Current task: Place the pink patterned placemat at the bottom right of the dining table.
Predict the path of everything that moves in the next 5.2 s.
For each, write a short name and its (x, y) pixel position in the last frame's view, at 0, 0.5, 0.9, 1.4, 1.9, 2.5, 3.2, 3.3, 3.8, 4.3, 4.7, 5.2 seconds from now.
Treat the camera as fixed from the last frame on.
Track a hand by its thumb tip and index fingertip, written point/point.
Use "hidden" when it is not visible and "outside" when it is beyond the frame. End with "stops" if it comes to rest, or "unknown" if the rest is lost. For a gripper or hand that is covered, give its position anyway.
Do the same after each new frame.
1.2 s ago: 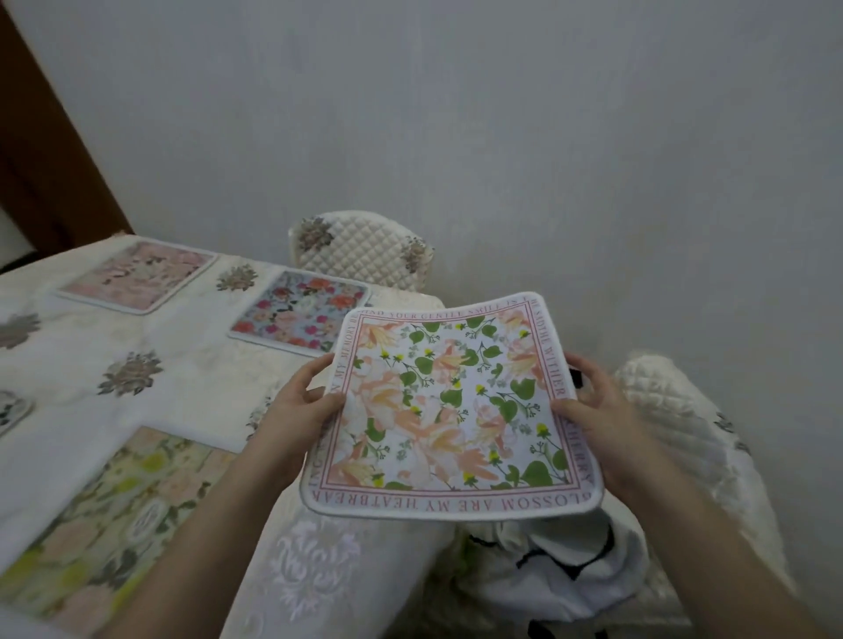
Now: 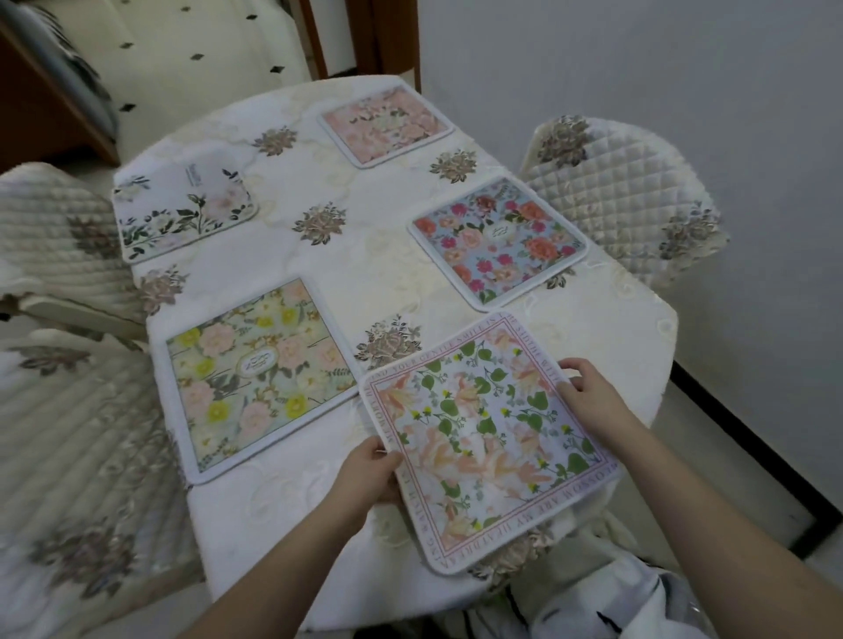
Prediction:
left hand: (398, 454)/(403, 449) (400, 469)/(405, 468) (395, 451)/(387, 471) (425, 393)/(418, 369) (429, 415)/(418, 377) (406, 424)/(397, 389) (456, 448)/(455, 409) (456, 448)/(455, 407) (420, 472)/(417, 427) (402, 444)/(407, 405) (433, 447)/(442, 414) (410, 456)/(422, 415)
right hand: (556, 381)/(554, 367) (539, 383)/(546, 373) (529, 392)/(528, 362) (434, 379)/(431, 361) (440, 383)/(433, 355) (513, 351)/(518, 327) (492, 439)/(505, 404) (506, 439)/(521, 404) (559, 444)/(578, 413) (479, 449)/(508, 417) (441, 480)/(465, 455) (475, 514)/(502, 487)

